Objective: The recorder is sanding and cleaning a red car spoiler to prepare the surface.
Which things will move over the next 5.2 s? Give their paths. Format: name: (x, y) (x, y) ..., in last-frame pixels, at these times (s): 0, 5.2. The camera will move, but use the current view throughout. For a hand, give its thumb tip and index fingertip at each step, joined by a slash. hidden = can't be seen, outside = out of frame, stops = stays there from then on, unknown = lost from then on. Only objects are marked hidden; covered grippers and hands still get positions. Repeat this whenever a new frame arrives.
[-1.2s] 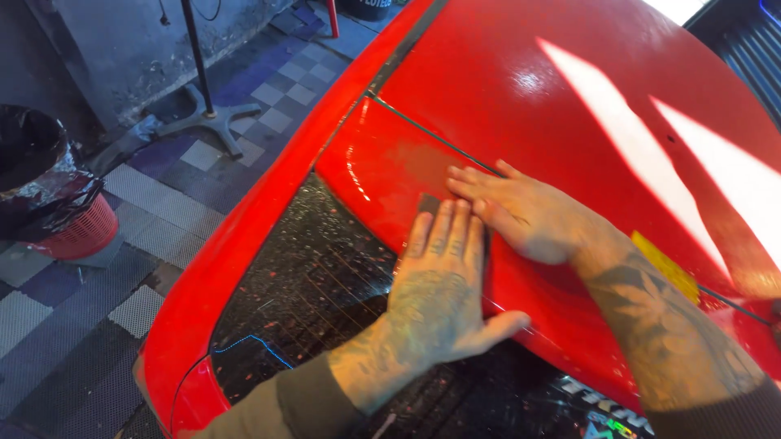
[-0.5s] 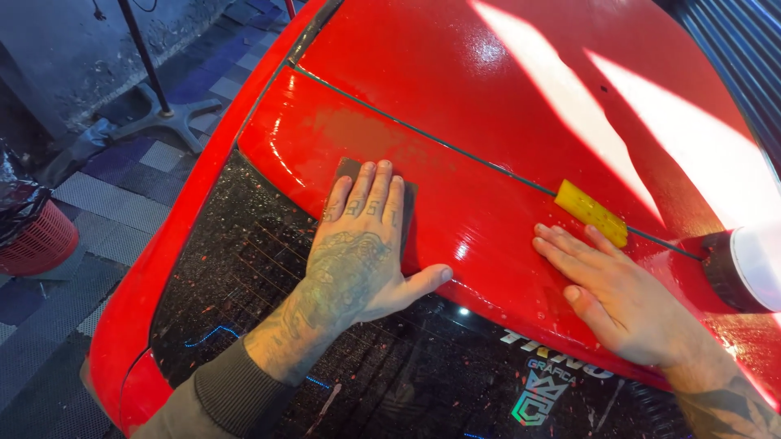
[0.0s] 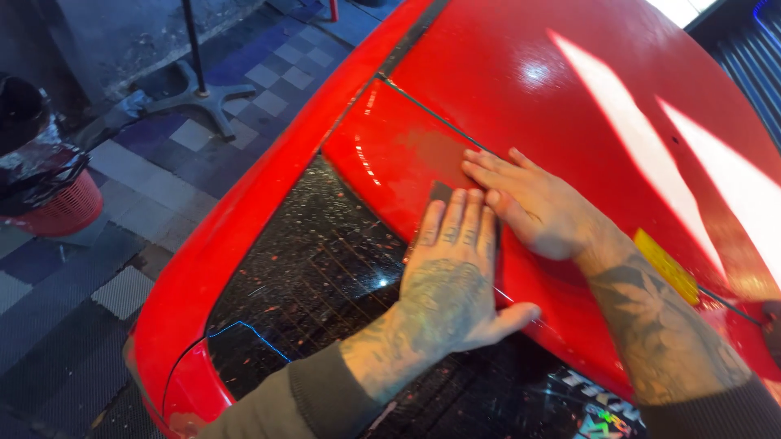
gray sandpaper sheet: (459, 224) (519, 271)
left hand: (531, 311)/(480, 204) (585, 318)/(565, 221)
right hand: (493, 197)/(470, 165) (741, 385)/(758, 360)

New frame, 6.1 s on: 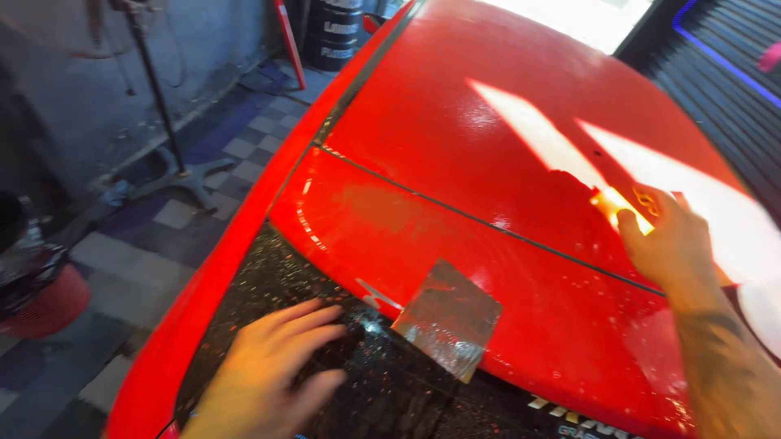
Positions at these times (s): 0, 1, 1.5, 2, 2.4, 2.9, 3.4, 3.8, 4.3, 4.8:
left hand: (335, 381)/(335, 330) (513, 320)/(472, 238) (519, 284)/(493, 221) (539, 271)/(508, 214) (565, 288)/(529, 230) (679, 371)/(643, 299) (678, 400)/(651, 320) (690, 385)/(642, 312) (661, 319)/(613, 267) (673, 303)/(626, 255)

